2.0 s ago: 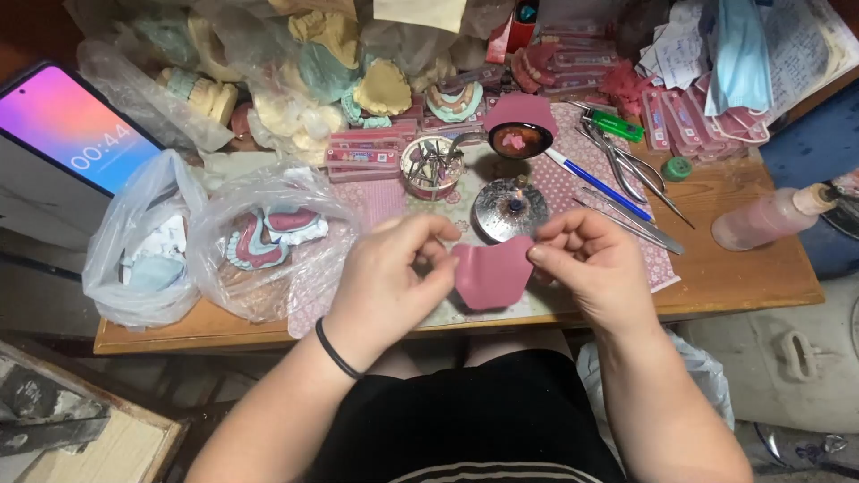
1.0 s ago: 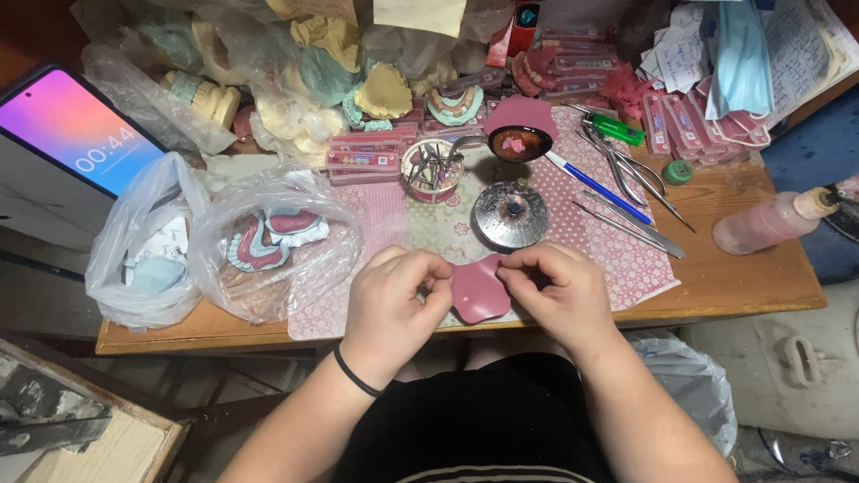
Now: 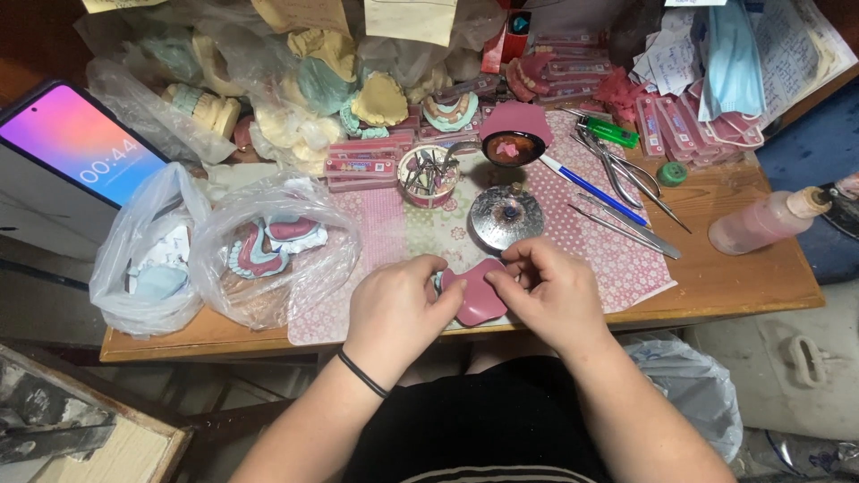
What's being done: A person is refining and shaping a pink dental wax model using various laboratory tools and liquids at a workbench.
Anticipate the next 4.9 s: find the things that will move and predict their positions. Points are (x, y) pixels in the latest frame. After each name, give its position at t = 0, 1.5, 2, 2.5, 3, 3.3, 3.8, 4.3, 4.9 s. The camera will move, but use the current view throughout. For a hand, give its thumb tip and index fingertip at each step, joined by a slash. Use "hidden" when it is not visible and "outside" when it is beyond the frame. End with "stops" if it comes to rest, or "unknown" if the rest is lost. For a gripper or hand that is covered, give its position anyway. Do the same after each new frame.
pink wax sheet: (475, 294) (482, 301) (482, 300) (484, 297) (489, 291) stops
light blue dental cast: (440, 280) (485, 283) (487, 283) (495, 279) (502, 277) (502, 277) (498, 302) stops
left hand: (459, 283)/(442, 271) (458, 283)/(460, 273) (464, 278)/(463, 269) (463, 273)/(460, 243) (487, 300)/(490, 291) (484, 296)/(491, 291) (488, 306)/(485, 285) (486, 306)/(481, 288) (485, 307)/(485, 277)
right hand: (493, 276)/(506, 261) (496, 288)/(511, 271) (495, 285)/(500, 271) (501, 275)/(504, 267) (503, 269)/(502, 269) (502, 265)/(501, 268) (509, 338)/(506, 257) (488, 313)/(495, 289) (497, 317)/(504, 286)

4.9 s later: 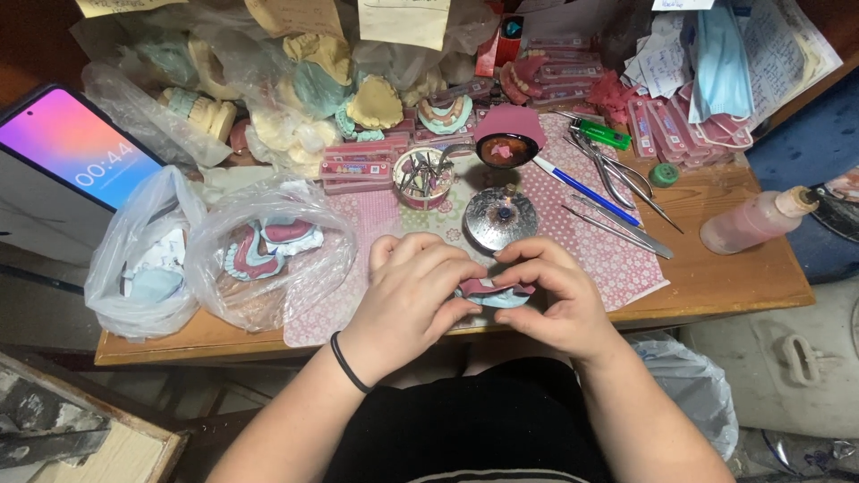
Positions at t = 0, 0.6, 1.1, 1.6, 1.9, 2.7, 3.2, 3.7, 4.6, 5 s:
pink wax sheet: (489, 284) (487, 282) (486, 284) (478, 299) (475, 291) (503, 302) (505, 299) (506, 294) (492, 287) (499, 292)
light blue dental cast: (495, 298) (493, 295) (492, 297) (478, 292) (469, 282) (502, 284) (504, 281) (504, 281) (498, 274) (498, 273)
left hand: (480, 305)/(481, 275) (477, 301)/(471, 275) (474, 300)/(471, 274) (458, 287)/(454, 266) (452, 278)/(450, 268) (489, 300)/(481, 286) (484, 290)/(479, 279) (484, 290)/(482, 273) (487, 301)/(472, 266) (478, 282)/(469, 278)
right hand: (493, 315)/(499, 284) (497, 316)/(502, 281) (494, 310)/(500, 281) (489, 322)/(482, 301) (500, 304)/(491, 268) (511, 285)/(513, 267) (517, 281)/(520, 265) (494, 302)/(502, 279) (501, 282)/(507, 250) (508, 277)/(506, 252)

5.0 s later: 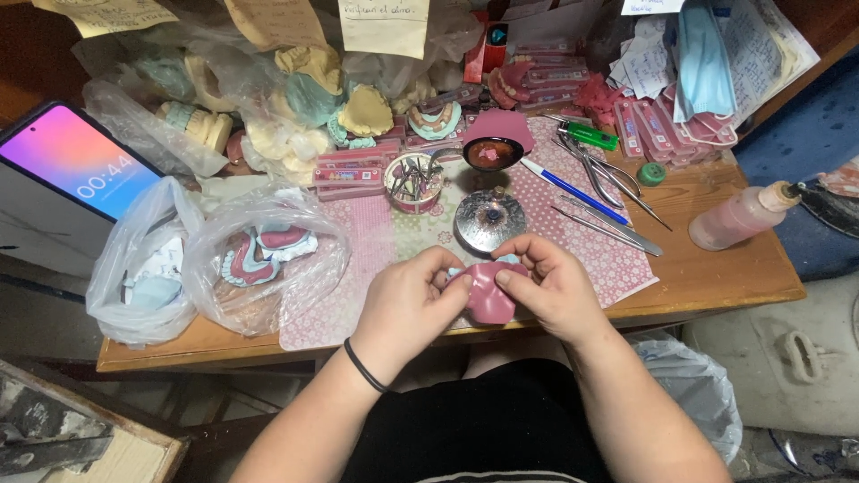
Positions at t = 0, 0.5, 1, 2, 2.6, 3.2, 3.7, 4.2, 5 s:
pink wax sheet: (489, 291) (491, 291) (458, 264) (449, 257) (452, 264) (453, 264) (456, 275) (464, 286) (467, 305)
light blue dental cast: (487, 272) (489, 269) (464, 243) (452, 236) (438, 249) (454, 241) (449, 254) (444, 267) (468, 280)
plastic torch bottle with pink liquid: (741, 217) (741, 217) (744, 219) (504, 309) (516, 282) (518, 300) (749, 212) (721, 207) (721, 207)
left hand: (467, 281)/(459, 278) (466, 277)/(466, 268) (427, 251)/(430, 244) (418, 250)/(420, 238) (420, 252)/(423, 244) (421, 252)/(424, 245) (428, 260)/(431, 254) (436, 267)/(437, 262) (450, 283)/(453, 270)
right hand: (497, 276)/(495, 252) (527, 255)/(509, 236) (712, 229)/(764, 213) (498, 338)/(514, 285) (506, 304)/(530, 260) (508, 323)/(529, 280) (722, 222)/(781, 206) (684, 240)/(706, 241) (479, 282)/(487, 269)

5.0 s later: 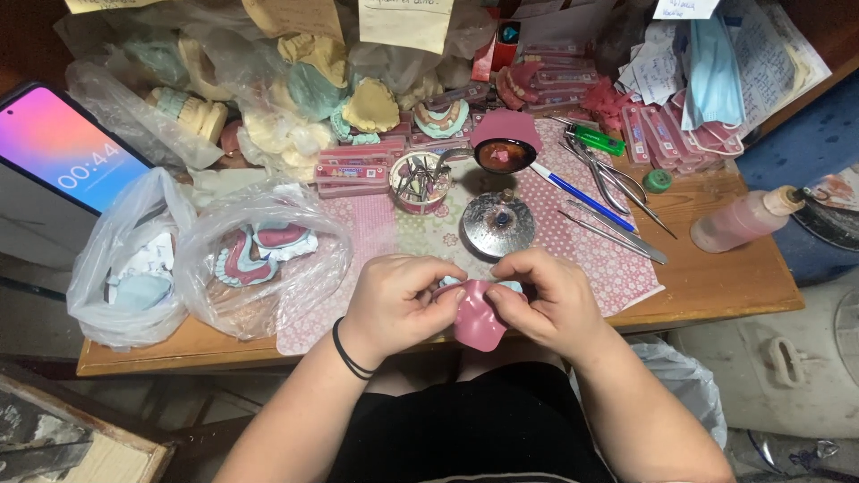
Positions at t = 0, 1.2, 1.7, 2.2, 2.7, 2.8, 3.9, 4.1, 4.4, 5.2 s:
light blue dental cast: (479, 287) (482, 308) (479, 310) hidden hidden hidden hidden hidden (487, 317) (489, 310)
left hand: (461, 290)/(464, 277) (489, 313)/(483, 292) (486, 313)/(483, 292) (483, 324)/(488, 311) (478, 315)/(491, 312) (479, 316)/(489, 313) (483, 318)/(491, 315) (478, 323)/(489, 311) (484, 321)/(475, 286) (469, 341)/(457, 253)
right hand: (490, 289)/(498, 276) (487, 312)/(490, 281) (530, 287)/(505, 278) (498, 327)/(492, 310) (512, 312)/(504, 299) (511, 316)/(504, 304) (514, 311)/(500, 301) (485, 349)/(491, 298) (492, 327)/(491, 296) (509, 316)/(500, 300)

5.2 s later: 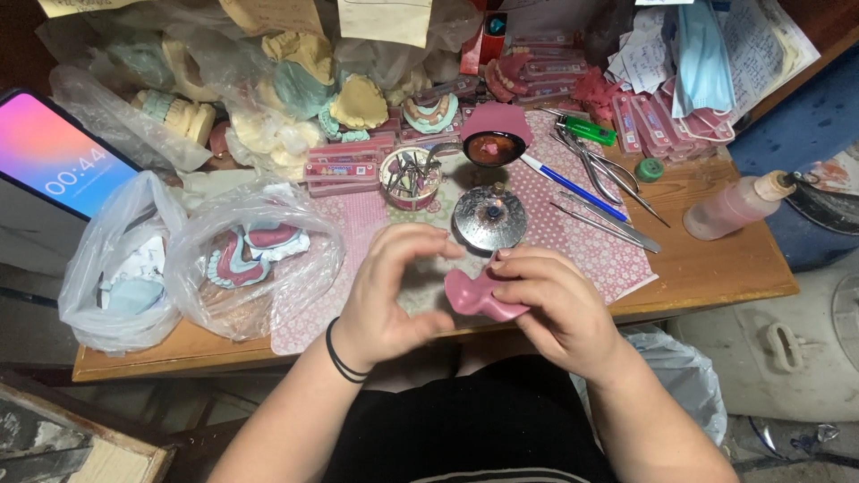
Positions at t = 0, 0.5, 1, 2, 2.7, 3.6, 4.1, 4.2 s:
pink wax sheet: (481, 295) (461, 317) (451, 289) (430, 257) (429, 256) (441, 268) (443, 275) (447, 276)
light blue dental cast: (481, 303) (446, 293) hidden hidden hidden hidden hidden hidden
plastic torch bottle with pink liquid: (735, 207) (735, 207) (735, 207) (504, 303) (506, 314) (744, 220) (737, 219) (737, 219)
left hand: (460, 335)/(447, 247) (467, 308)/(478, 271) (446, 282)/(447, 261) (419, 252)/(408, 233) (418, 252)/(409, 232) (433, 261)/(426, 229) (437, 266)/(435, 236) (440, 268)/(439, 235)
right hand: (501, 308)/(491, 292) (483, 312)/(476, 314) (734, 239)/(726, 271) (491, 331)/(514, 277) (498, 337)/(513, 291) (705, 230)/(754, 213) (588, 269)/(603, 246) (501, 306)/(502, 257)

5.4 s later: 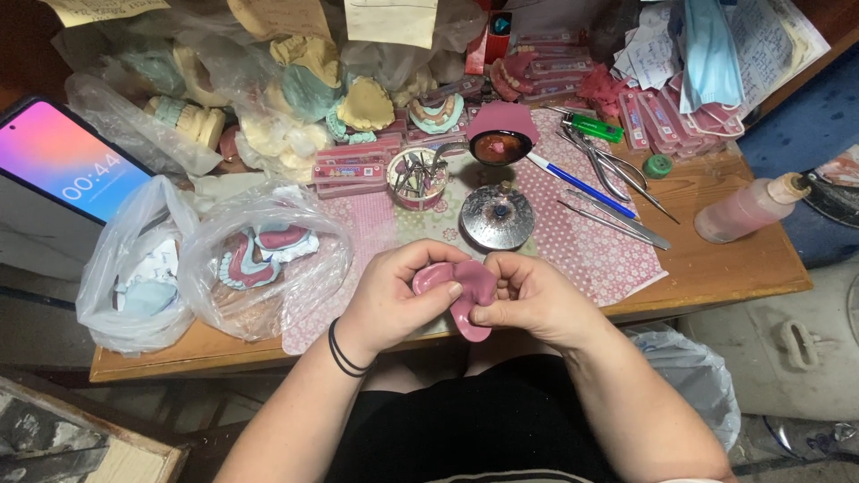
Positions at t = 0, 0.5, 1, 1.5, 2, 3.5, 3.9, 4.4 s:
pink wax sheet: (463, 294) (466, 319) (471, 299) (463, 309) (464, 310) (470, 292) (447, 273) (402, 294)
light blue dental cast: hidden hidden hidden hidden (450, 291) (462, 272) (444, 285) (417, 304)
left hand: (462, 288)/(467, 259) (465, 308)/(459, 264) (477, 346)/(475, 308) (470, 340)/(468, 325) (462, 340)/(462, 329) (475, 311)/(482, 265) (454, 277)/(459, 255) (407, 315)/(441, 251)
right hand: (465, 317)/(478, 297) (482, 328)/(471, 308) (477, 308)/(475, 282) (473, 321)/(465, 293) (478, 323)/(474, 297) (480, 319)/(472, 307) (663, 262)/(710, 257) (711, 220)/(742, 206)

